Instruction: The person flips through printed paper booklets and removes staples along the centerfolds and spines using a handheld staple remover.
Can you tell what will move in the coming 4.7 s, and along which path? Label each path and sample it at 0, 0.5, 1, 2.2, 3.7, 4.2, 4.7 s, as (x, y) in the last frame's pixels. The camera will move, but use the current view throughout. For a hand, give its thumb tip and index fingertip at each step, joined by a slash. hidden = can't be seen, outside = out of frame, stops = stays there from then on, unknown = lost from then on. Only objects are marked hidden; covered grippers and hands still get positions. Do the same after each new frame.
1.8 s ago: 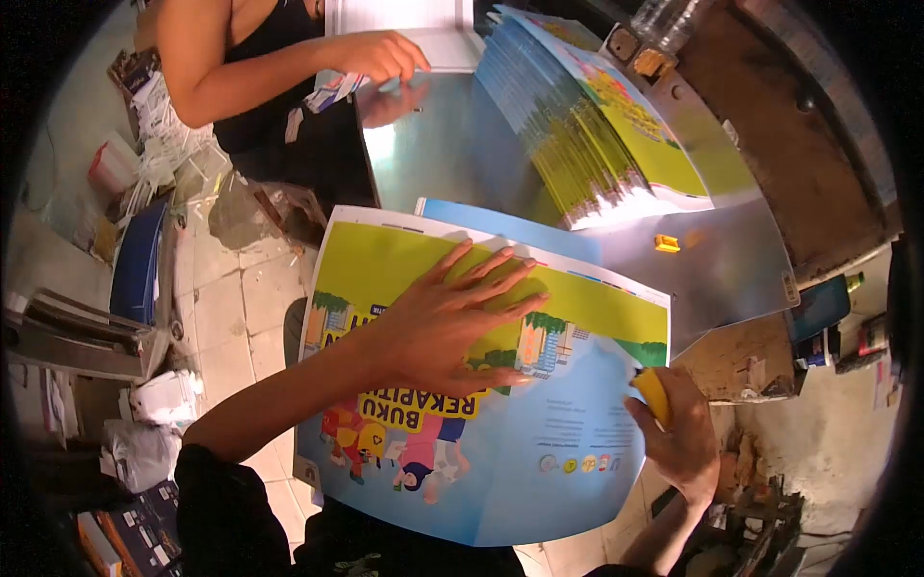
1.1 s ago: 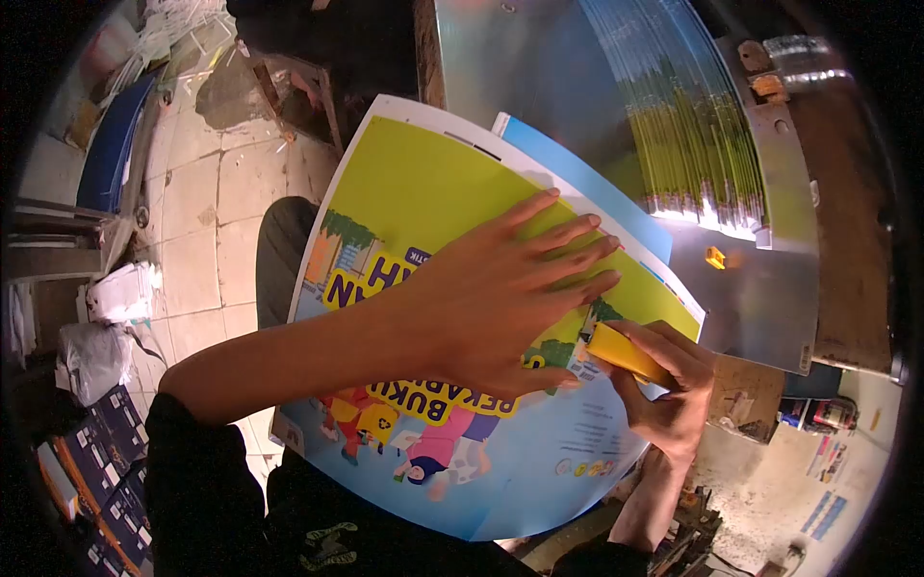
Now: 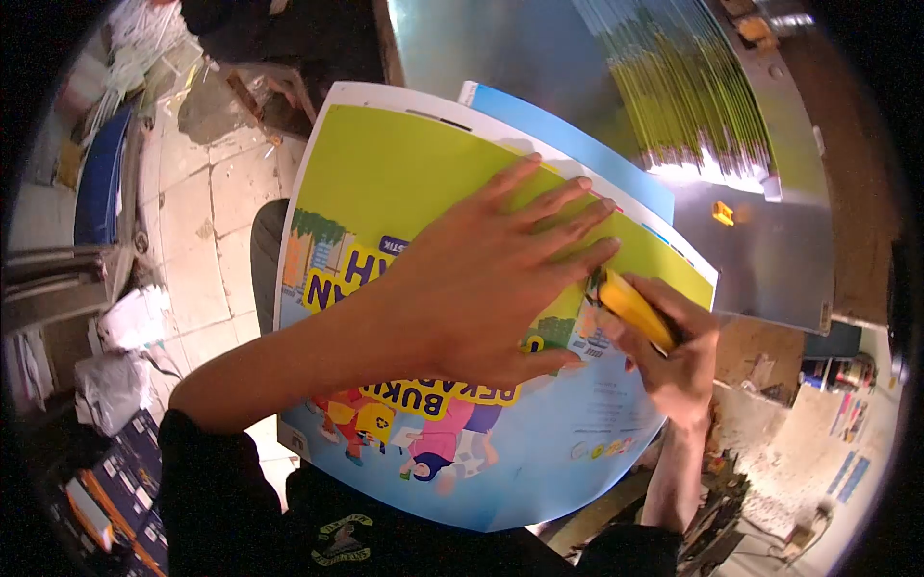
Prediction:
yellow stapler with staple remover: (632, 307) (671, 287) (674, 297) (668, 286) (669, 288) (662, 284) (690, 267)
green and blue printed booklet: (505, 317) (561, 335) (579, 360) (584, 361) (576, 364) (589, 362) (593, 355)
left hand: (579, 363)/(606, 240) (568, 351)/(604, 286) (590, 314)/(631, 268) (504, 233)/(536, 202) (566, 315)/(620, 271) (344, 169)/(321, 73) (512, 496)/(573, 410)
right hand: (607, 333)/(617, 290) (649, 296)/(645, 255) (653, 302)/(649, 259) (650, 287)/(644, 254) (648, 293)/(642, 254) (645, 296)/(642, 255) (675, 268)/(677, 236)

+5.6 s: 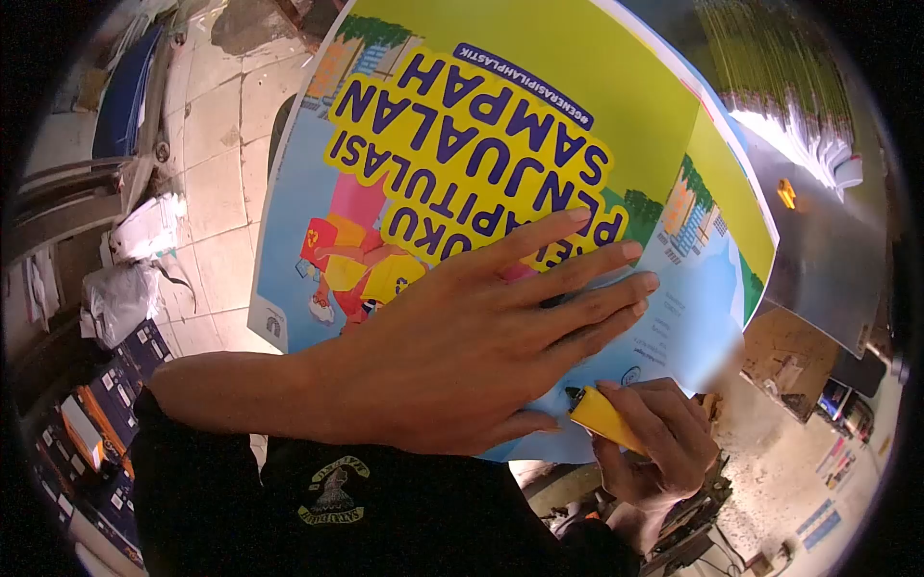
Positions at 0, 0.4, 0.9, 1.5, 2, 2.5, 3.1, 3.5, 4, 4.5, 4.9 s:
yellow stapler with staple remover: (606, 420) (601, 419) (598, 415) (607, 417) (585, 418) (602, 411) (708, 394) (789, 260) (785, 284) stops
green and blue printed booklet: (556, 245) (554, 245) (552, 246) (549, 246) (551, 246) (552, 246) (580, 247) (629, 249) (592, 240) (645, 211) (815, 249)
right hand: (591, 427)/(606, 381) (582, 427)/(596, 389) (582, 418)/(595, 388) (590, 420)/(608, 380) (585, 409)/(593, 389) (573, 413)/(598, 378) (687, 382)/(719, 351) (788, 261)/(803, 253) (751, 213)/(768, 180) unknown

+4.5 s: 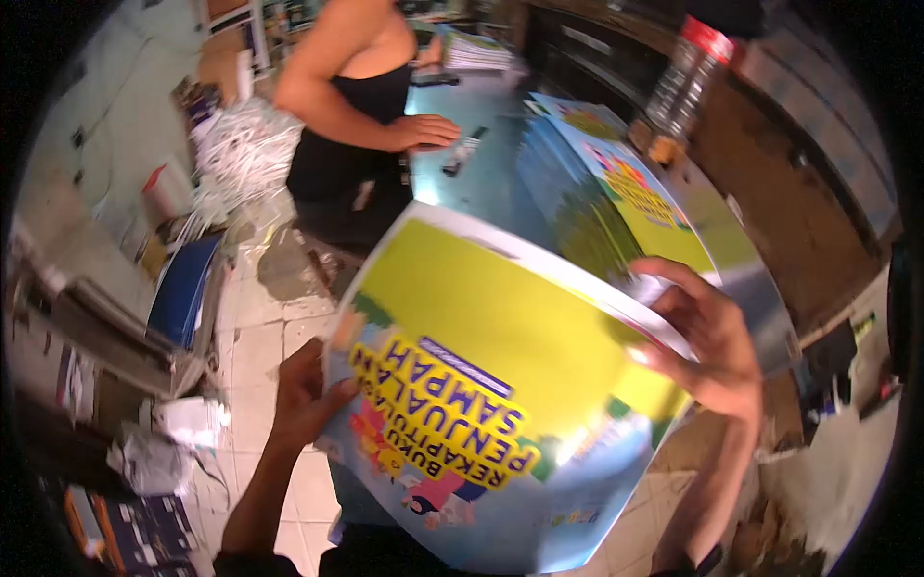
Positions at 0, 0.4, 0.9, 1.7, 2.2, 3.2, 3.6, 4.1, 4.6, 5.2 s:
green and blue printed booklet: (513, 397) (602, 359) (748, 163) (507, 190) (632, 201) stops
green and blue printed booklet: (569, 309) (569, 309) (569, 309) (569, 309) (569, 309) (530, 424) (542, 422) (507, 411) stops
left hand: (356, 379)/(348, 348) (369, 272)/(399, 236) (378, 333)/(385, 315) (494, 163)/(486, 133) (543, 282)/(524, 258) (497, 380)/(496, 340) (531, 389)/(541, 357) (525, 253)/(521, 242) stops
right hand: (631, 357)/(636, 262) (820, 387)/(843, 308) (829, 227)/(861, 195) (522, 436)/(551, 386) (664, 284)/(673, 272) (672, 307)/(687, 261) (733, 391)/(745, 377) (864, 355)/(867, 353) (853, 354)/(857, 351) (868, 352)/(866, 361)

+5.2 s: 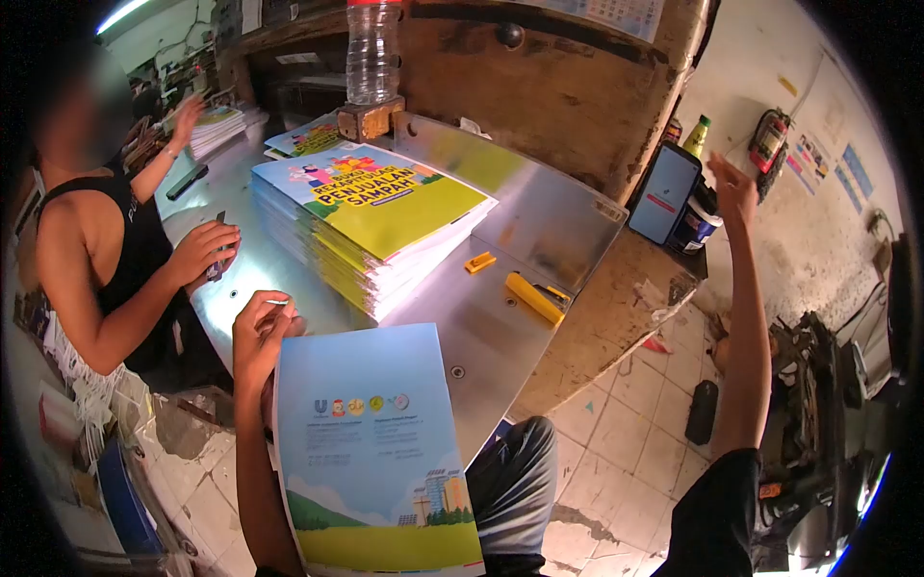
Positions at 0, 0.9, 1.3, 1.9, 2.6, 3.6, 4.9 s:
green and blue printed booklet: (375, 447) (242, 501) (276, 500) (310, 513) (304, 516) (341, 483) (369, 449)
left hand: (292, 307)/(287, 301) (258, 490)/(277, 458) (342, 527)/(348, 438) (400, 535)/(363, 451) (369, 544)/(327, 462) (348, 519)/(336, 481) (395, 462)/(385, 404)
right hand: (711, 154)/(717, 162) (354, 495)/(342, 432) (350, 563)/(362, 458) (377, 555)/(348, 462) (393, 568)/(352, 489) (481, 500)/(462, 461) (599, 326)/(601, 317)

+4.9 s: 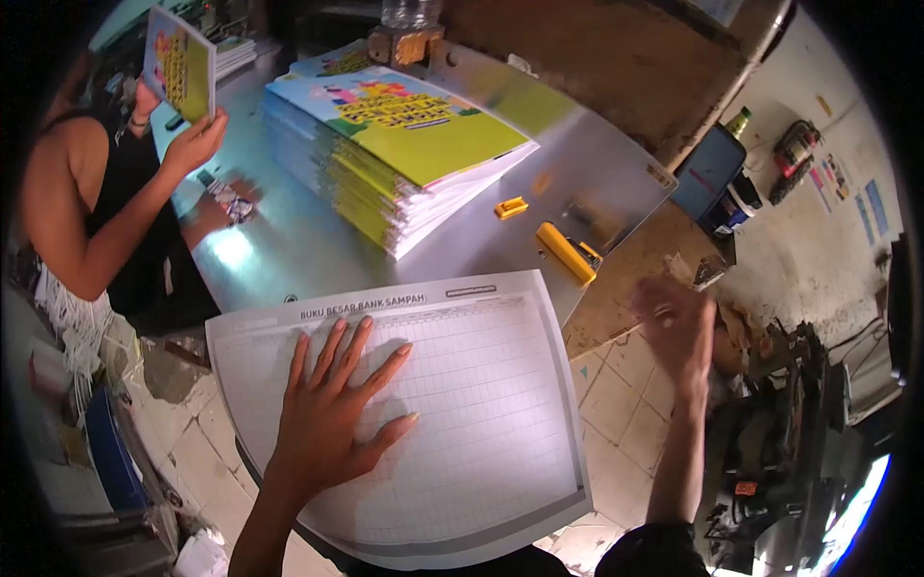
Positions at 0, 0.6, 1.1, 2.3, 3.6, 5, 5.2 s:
yellow stapler with staple remover: (567, 252) (567, 252) (567, 252) (541, 243) (463, 388) stops
green and blue printed booklet: (404, 418) (423, 410) (429, 408) hidden (361, 444) (338, 433) (337, 432)
right hand: (638, 294)/(639, 284) (742, 154)/(744, 145) (764, 152)/(761, 149) (537, 243)/(547, 212) (430, 414)/(404, 376) (423, 407)/(400, 380) (434, 405)/(395, 377)

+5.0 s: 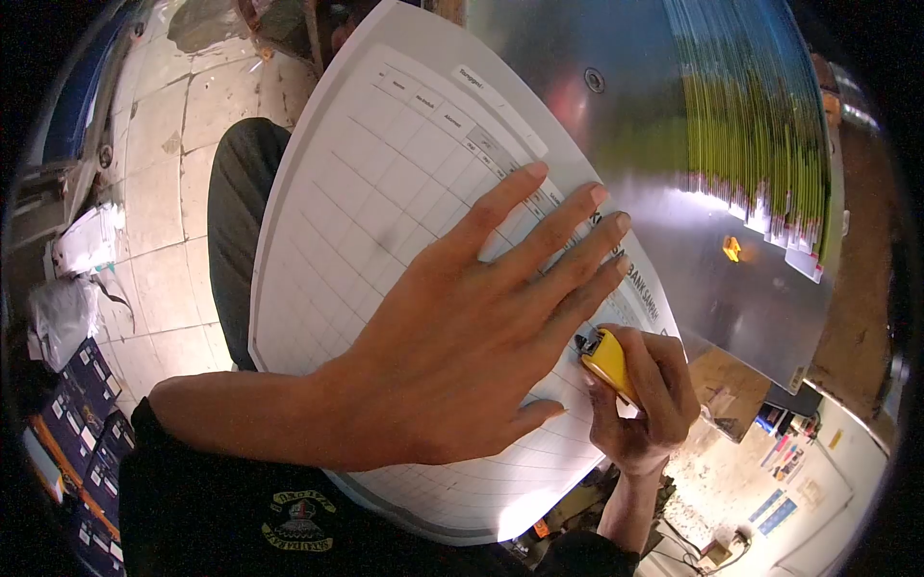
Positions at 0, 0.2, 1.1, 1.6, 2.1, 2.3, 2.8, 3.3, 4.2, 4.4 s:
yellow stapler with staple remover: (612, 365) (617, 364) (638, 341) (653, 366) (603, 379) (603, 378) (612, 366) (623, 376) (622, 377) (605, 387)
right hand: (591, 368)/(613, 327) (594, 369)/(615, 321) (610, 354)/(624, 298) (655, 379)/(656, 335) (567, 388)/(600, 360) (570, 387)/(600, 360) (584, 373)/(616, 339) (591, 387)/(618, 337) (592, 388)/(612, 341) (577, 392)/(605, 349)

